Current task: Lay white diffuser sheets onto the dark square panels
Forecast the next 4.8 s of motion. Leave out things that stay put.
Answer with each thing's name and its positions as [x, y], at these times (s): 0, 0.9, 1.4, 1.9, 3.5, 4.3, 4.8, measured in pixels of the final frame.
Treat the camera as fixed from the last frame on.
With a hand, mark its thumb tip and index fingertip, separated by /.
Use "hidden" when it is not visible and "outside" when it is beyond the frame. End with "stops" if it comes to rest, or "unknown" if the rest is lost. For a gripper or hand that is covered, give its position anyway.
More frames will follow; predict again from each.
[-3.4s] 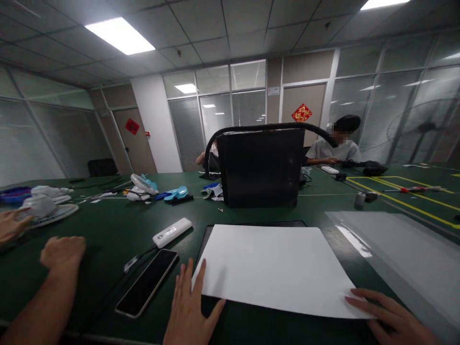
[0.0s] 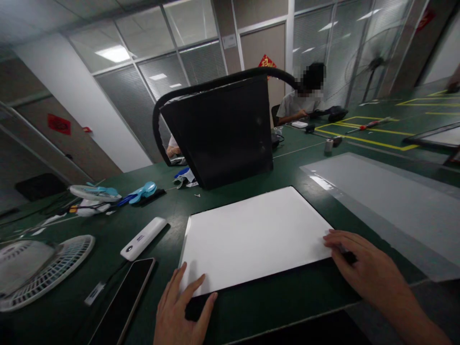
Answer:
translucent film sheet: [392, 203] [392, 203] [337, 212] [281, 220] [256, 235] hidden hidden
translucent film sheet: hidden hidden hidden [385, 210] hidden [269, 240] [263, 244]
left hand: [206, 296]/[201, 277] [212, 294]/[205, 279] [211, 294]/[204, 280] [206, 288]/[164, 266] [208, 289]/[197, 265] [195, 284]/[176, 264] [200, 287]/[195, 270]
right hand: [333, 250]/[326, 244] [372, 252]/[359, 239] unknown

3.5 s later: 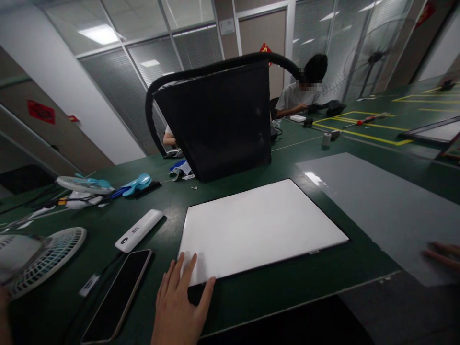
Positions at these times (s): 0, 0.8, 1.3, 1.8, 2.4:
translucent film sheet: hidden [268, 231] [264, 234] [258, 228] [253, 228]
left hand: [207, 279]/[195, 256] [194, 274]/[174, 255] [199, 277]/[194, 261] stops

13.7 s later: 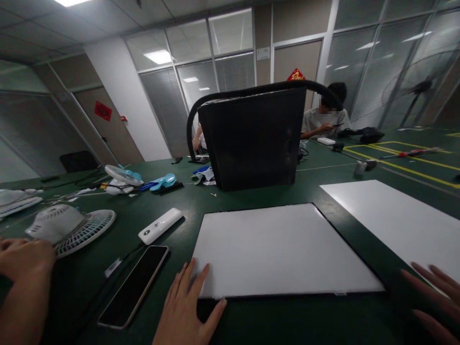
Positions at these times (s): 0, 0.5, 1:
white diffuser sheet: [399, 220] [323, 235] [280, 243]
left hand: [216, 298]/[207, 267] [217, 295]/[205, 263] [212, 293]/[185, 258]

